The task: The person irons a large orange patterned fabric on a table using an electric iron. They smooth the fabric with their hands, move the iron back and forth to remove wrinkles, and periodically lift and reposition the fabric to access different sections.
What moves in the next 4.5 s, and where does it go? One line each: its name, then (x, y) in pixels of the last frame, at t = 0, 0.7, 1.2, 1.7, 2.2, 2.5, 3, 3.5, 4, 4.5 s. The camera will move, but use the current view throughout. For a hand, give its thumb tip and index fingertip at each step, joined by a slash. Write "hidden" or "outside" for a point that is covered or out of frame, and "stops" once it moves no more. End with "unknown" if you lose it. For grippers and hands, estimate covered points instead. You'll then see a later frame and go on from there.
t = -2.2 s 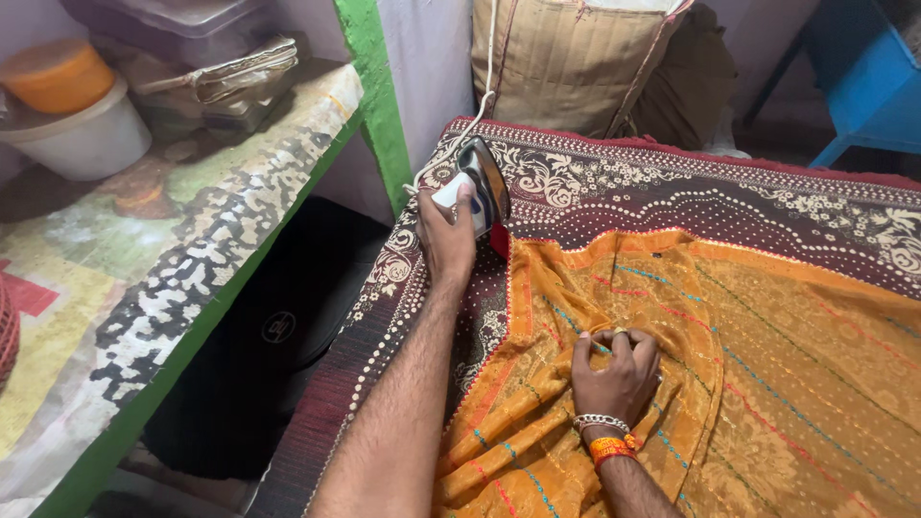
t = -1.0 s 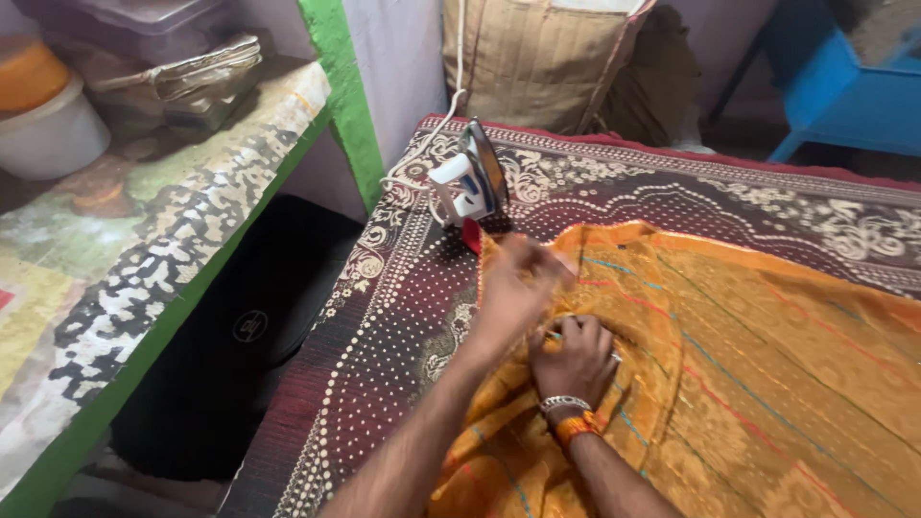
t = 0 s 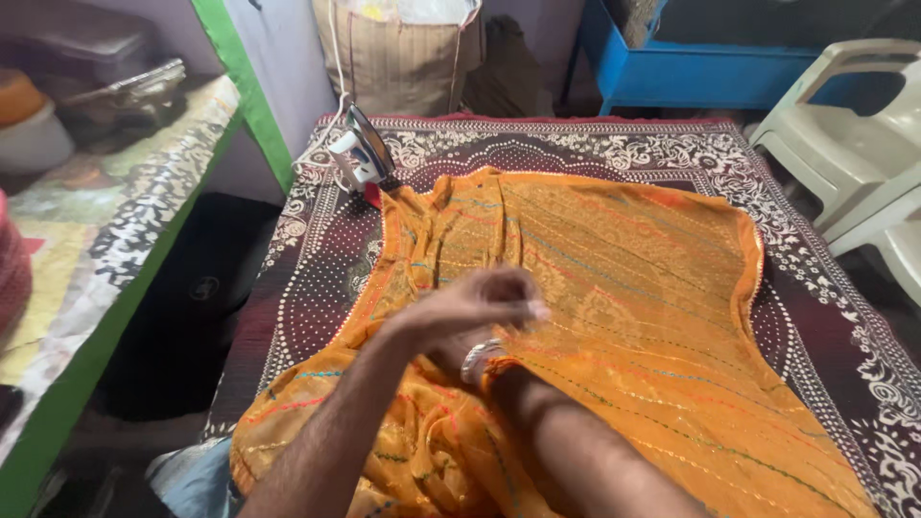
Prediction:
large orange patterned fabric: (554, 345) (551, 355) (561, 326) (560, 290) (548, 274) (540, 255) (562, 244) (560, 262) (549, 279) (525, 266)
left hand: (533, 320)/(532, 312) (340, 385)/(320, 365) (395, 310)/(369, 270) (411, 233)/(409, 204) (407, 196)/(398, 194) (425, 133)/(416, 122) (432, 225)/(406, 206) (405, 284)/(363, 283) (339, 288)/(336, 293) (325, 268)/(293, 259)
right hand: (426, 331)/(419, 308) (566, 375)/(585, 350) (553, 342)/(570, 318) (578, 256)/(599, 233) (598, 224)/(604, 225) (621, 155)/(629, 152) (552, 234)/(570, 217) (447, 338)/(460, 310) (426, 358)/(433, 318) (417, 291)/(430, 282)

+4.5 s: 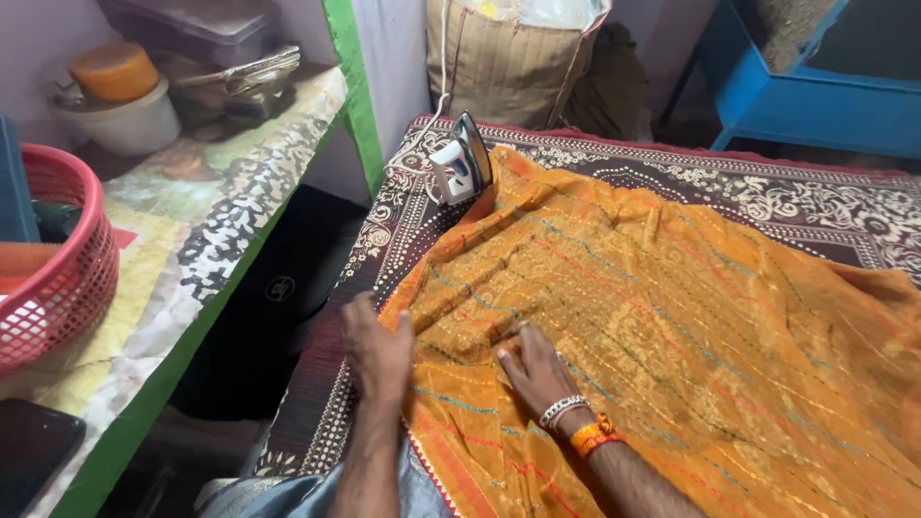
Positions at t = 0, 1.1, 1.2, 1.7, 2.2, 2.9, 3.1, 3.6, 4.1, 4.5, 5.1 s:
large orange patterned fabric: (648, 353) (641, 353) (641, 345) (623, 320) (620, 319) (637, 330) (638, 332) (630, 313) (612, 285) (607, 284) (600, 272)
left hand: (404, 312)/(370, 295) (476, 335)/(428, 291) (474, 341)/(433, 294) (477, 327)/(440, 293) (486, 352)/(445, 295) (501, 350)/(469, 333) (471, 315)/(447, 288) (500, 324)/(476, 275) (498, 326)/(461, 274) (472, 303)/(455, 281) (436, 283)/(433, 279)
right hand: (503, 353)/(517, 342) (551, 342)/(588, 306) (537, 320)/(574, 285) (559, 321)/(593, 293) (580, 320)/(608, 302) (663, 357)/(681, 333) (682, 361)/(714, 348) (591, 285)/(610, 260) (515, 232)/(536, 201) (541, 205)/(553, 187) (564, 172)/(569, 168)

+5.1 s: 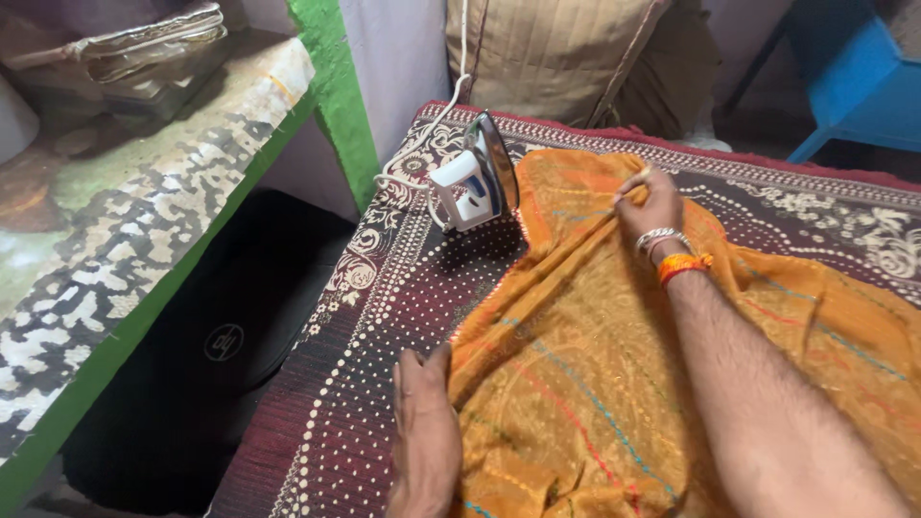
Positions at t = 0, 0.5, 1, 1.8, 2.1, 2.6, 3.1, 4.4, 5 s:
white and steel electric iron: (475, 177) (475, 177) (475, 177) (475, 177) (475, 177) (480, 174) (460, 171) (506, 314) (480, 305)
large orange patterned fabric: (676, 360) (704, 400) (706, 417) (693, 390) (684, 382) (699, 399) stops
left hand: (437, 372)/(436, 356) (496, 398)/(462, 344) outside/(464, 398) (488, 280)/(475, 273) (490, 272)/(476, 261) (474, 169)/(429, 162) (482, 152)/(451, 143) (529, 267)/(513, 266) (499, 262)/(481, 260)
right hand: (620, 195)/(628, 191) (708, 404)/(749, 391) (754, 427)/(821, 405) (568, 391)/(604, 372) (568, 391)/(608, 368) (564, 396)/(605, 351) (570, 396)/(612, 354) (632, 393)/(638, 380) (592, 390)/(595, 394)

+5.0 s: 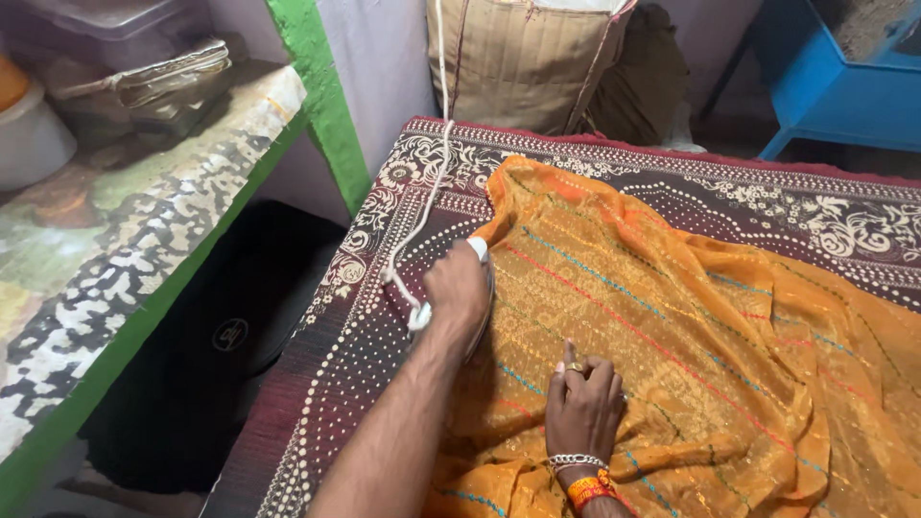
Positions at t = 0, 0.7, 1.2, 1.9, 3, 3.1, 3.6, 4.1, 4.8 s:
white and steel electric iron: (460, 299) (452, 340) (496, 383) (568, 393) (580, 331) (606, 325) (602, 360) (500, 360) (455, 362)
left hand: (478, 262)/(462, 260) (479, 303)/(452, 299) (520, 351)/(499, 341) (591, 362)/(570, 355) (597, 290)/(579, 289) (628, 282)/(613, 284) (624, 322)/(602, 316) (515, 324)/(490, 310) (471, 324)/(441, 317)
right hand: (559, 371)/(564, 376) (623, 359)/(653, 317) (646, 370)/(663, 322) (694, 381)/(715, 341) (703, 380)/(718, 341) (703, 382)/(717, 343) (674, 384)/(707, 335) (675, 385)/(702, 341) (680, 391)/(705, 344)

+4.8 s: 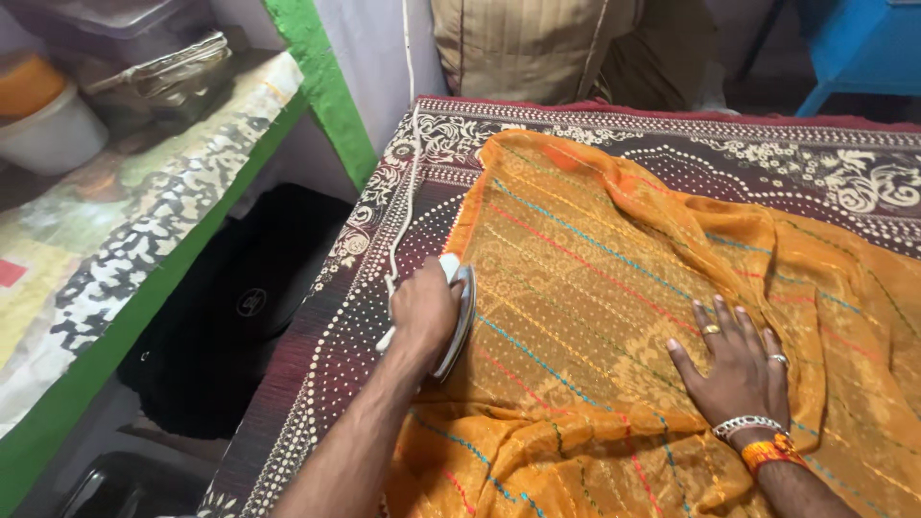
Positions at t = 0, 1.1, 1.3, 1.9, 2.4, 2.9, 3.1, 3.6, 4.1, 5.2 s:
white and steel electric iron: (443, 317) (525, 272) (540, 333) (615, 323) (642, 292) (587, 376) (532, 353) (480, 327) (455, 317) (314, 279)
large orange patterned fabric: (655, 345) (655, 345) (655, 345) (655, 345) (655, 345) (655, 345) (655, 345) (682, 367) (683, 372) (632, 336)
left hand: (462, 283)/(434, 277) (549, 235)/(530, 235) (572, 300)/(548, 285) (644, 289)/(628, 288) (663, 261)/(652, 257) (631, 343)/(605, 335) (558, 338)/(523, 324) (496, 312)/(461, 315) (468, 291)/(439, 313) (309, 248)/(285, 270)
right hand: (670, 346)/(698, 300) (671, 346)/(700, 299) (673, 345)/(699, 299) (691, 341)/(714, 301) (713, 329)/(723, 300) (707, 335)/(713, 303) (623, 339)/(662, 295) (563, 320)/(591, 279) (568, 321)/(594, 280) (404, 262)/(423, 227)

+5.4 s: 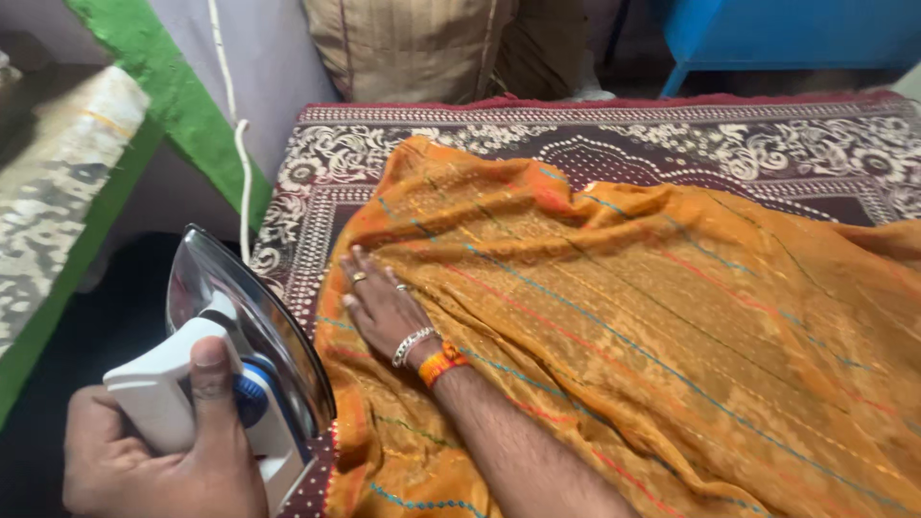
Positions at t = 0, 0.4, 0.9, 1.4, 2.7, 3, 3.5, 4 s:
white and steel electric iron: (233, 360) (280, 359) (324, 348) (361, 337) (388, 325) (380, 331) (379, 336) (390, 343)
large orange patterned fabric: (604, 342) (628, 359) (634, 369) (636, 364) (590, 336) (588, 332) (585, 338) (591, 348)
left hand: (220, 336)/(183, 376) (274, 352)/(226, 381) (321, 342)/(272, 368) (369, 321)/(328, 337) (398, 315)/(364, 339) (393, 317)/(357, 340) (388, 320)/(357, 340) (401, 323)/(367, 347)
right hand: (347, 298)/(346, 256) (379, 426)/(396, 358) (366, 436)/(353, 391) (561, 288)/(558, 272) (644, 306)/(659, 259) (684, 295)/(706, 259) (663, 277)/(689, 230) (562, 504)/(512, 461)

